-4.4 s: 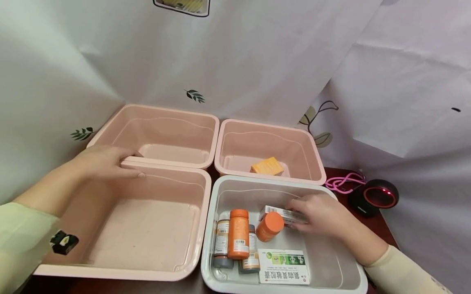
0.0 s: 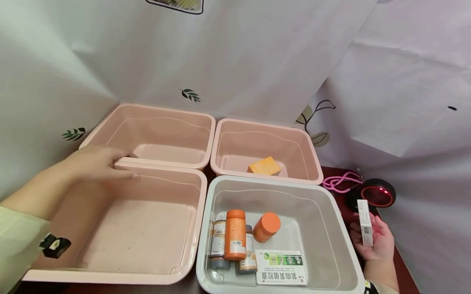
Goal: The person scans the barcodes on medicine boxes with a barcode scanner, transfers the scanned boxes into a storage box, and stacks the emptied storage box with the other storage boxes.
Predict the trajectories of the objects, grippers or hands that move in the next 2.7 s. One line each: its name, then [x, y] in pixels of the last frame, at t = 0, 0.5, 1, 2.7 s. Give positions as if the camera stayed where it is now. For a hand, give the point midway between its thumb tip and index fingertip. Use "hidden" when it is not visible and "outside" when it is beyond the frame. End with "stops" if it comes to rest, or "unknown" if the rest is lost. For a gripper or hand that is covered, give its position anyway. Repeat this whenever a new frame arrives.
red and white medicine box: [365, 222] [378, 221] [380, 219] hidden

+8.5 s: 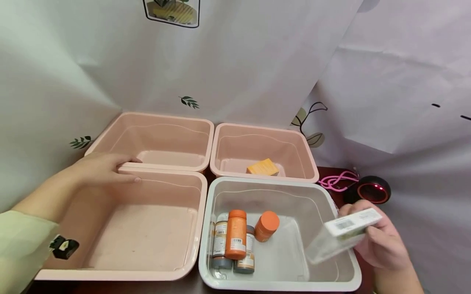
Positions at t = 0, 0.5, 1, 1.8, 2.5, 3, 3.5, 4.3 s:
green and white medicine box: [343, 234] [375, 244] [373, 230] [371, 214] [376, 219] [371, 208] [332, 167] [283, 169]
right hand: [358, 224] [377, 230] unknown

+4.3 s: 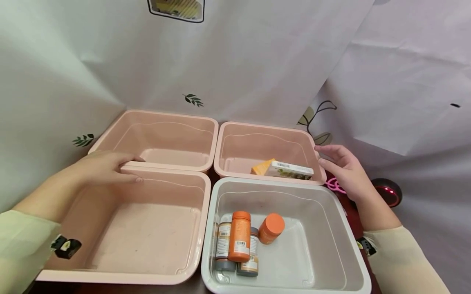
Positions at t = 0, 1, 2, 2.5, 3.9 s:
orange medicine bottle: [271, 229] [271, 229] [271, 229] [269, 231] [290, 206]
right hand: [319, 156] [353, 137] [263, 205] [267, 241] [284, 211]

